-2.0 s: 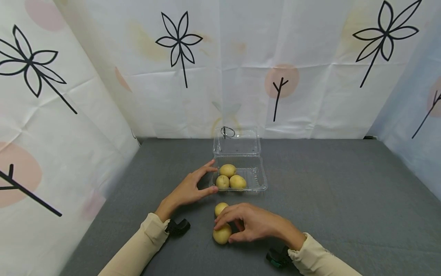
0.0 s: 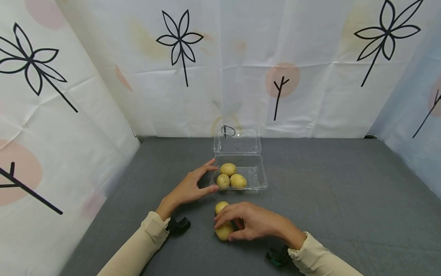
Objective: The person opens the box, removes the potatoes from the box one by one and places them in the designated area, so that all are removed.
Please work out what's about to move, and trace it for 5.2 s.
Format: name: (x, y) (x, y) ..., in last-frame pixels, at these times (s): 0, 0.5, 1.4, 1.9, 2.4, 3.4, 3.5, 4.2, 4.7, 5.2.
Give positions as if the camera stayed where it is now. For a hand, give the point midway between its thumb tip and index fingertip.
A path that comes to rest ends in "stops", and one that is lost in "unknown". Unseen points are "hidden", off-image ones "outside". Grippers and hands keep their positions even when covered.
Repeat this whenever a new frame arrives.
right hand: (220, 237) (221, 227) (235, 190) (241, 183) (241, 183) (238, 179) stops

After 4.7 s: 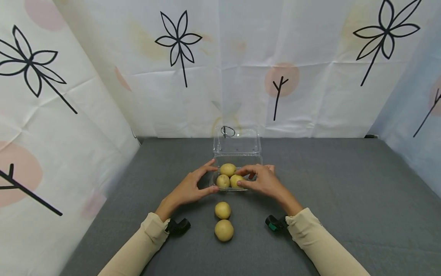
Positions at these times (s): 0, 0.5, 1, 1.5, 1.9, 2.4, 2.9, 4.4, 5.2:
yellow potato: (237, 182) (238, 181) (238, 181) (239, 181) (239, 177) (241, 175) (242, 172) (235, 181) (237, 189)
right hand: (235, 179) (235, 179) (236, 179) (236, 179) (238, 175) (240, 173) (241, 171) (234, 179) (236, 187)

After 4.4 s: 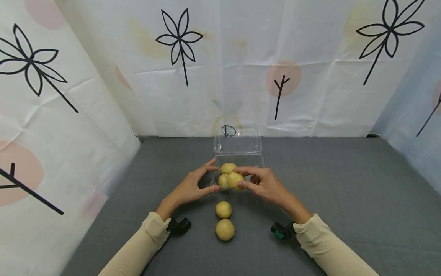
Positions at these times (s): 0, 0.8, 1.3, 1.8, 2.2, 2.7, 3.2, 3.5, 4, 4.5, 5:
yellow potato: (236, 181) (239, 189) (238, 192) (237, 200) (238, 208) (239, 208) (240, 208) (240, 212) (242, 222) (243, 227) (244, 228)
right hand: (235, 179) (237, 187) (237, 190) (236, 198) (236, 204) (237, 206) (236, 206) (236, 209) (239, 221) (239, 225) (240, 226)

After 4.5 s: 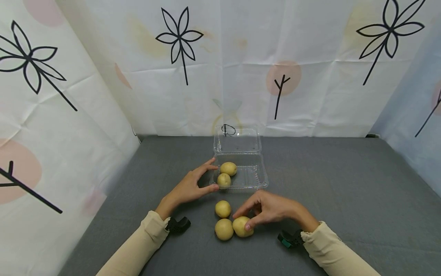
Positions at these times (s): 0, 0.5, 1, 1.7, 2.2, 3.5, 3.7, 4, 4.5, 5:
right hand: (239, 224) (240, 226) (240, 226) (240, 225) (240, 220) (242, 189) (242, 187) (239, 182) (233, 177) (227, 178)

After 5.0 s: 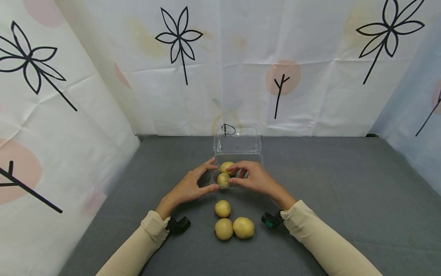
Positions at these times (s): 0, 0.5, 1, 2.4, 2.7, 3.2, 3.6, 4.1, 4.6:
yellow potato: (224, 180) (224, 180) (223, 180) (227, 180) (227, 180) (227, 179) (226, 178) (229, 176) (237, 177)

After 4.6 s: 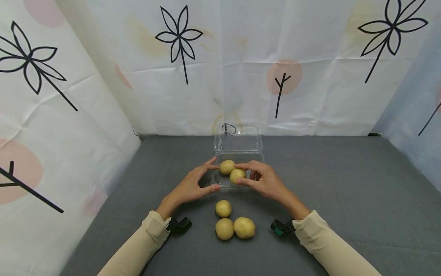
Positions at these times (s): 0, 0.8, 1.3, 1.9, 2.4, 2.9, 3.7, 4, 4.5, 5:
yellow potato: (238, 176) (238, 179) (239, 180) (239, 184) (239, 190) (239, 194) (239, 203) (240, 205) stops
right hand: (236, 176) (237, 178) (236, 180) (238, 184) (239, 189) (237, 194) (237, 202) (237, 205) stops

